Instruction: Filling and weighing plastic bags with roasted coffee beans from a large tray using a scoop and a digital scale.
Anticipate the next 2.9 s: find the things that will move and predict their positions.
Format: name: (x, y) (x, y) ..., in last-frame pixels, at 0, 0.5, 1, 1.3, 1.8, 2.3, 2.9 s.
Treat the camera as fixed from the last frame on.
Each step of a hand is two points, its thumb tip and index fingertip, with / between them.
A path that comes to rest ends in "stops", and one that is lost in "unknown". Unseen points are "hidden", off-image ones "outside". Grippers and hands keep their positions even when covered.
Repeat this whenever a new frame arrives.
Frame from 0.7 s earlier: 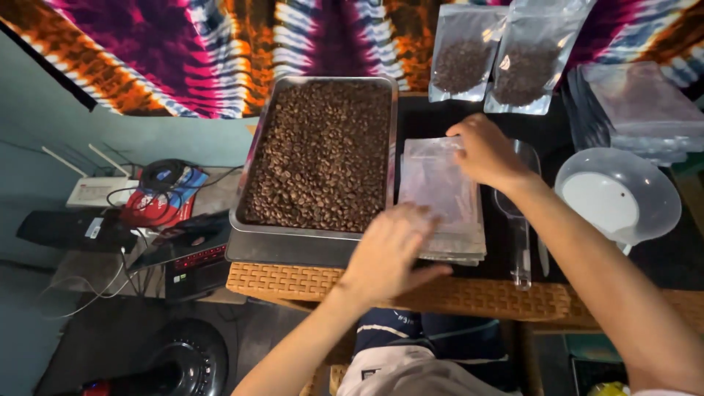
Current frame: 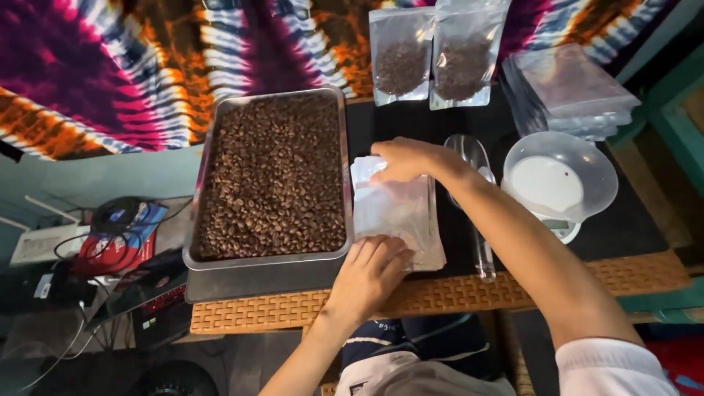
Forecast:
stack of small empty plastic bags: (397, 213) (392, 180) (385, 200) (407, 225) (415, 224) (417, 226) (381, 208)
left hand: (412, 266)/(409, 253) (372, 183)/(337, 159) (356, 202)/(359, 198) (377, 228)/(365, 209) (382, 227)/(367, 213) (394, 245)/(369, 212) (360, 212)/(357, 199)
right hand: (371, 181)/(378, 162) (379, 145)/(393, 130) (425, 182)/(448, 146) (423, 213)/(435, 190) (414, 210)/(447, 184) (430, 217)/(465, 182) (415, 226)/(418, 212)

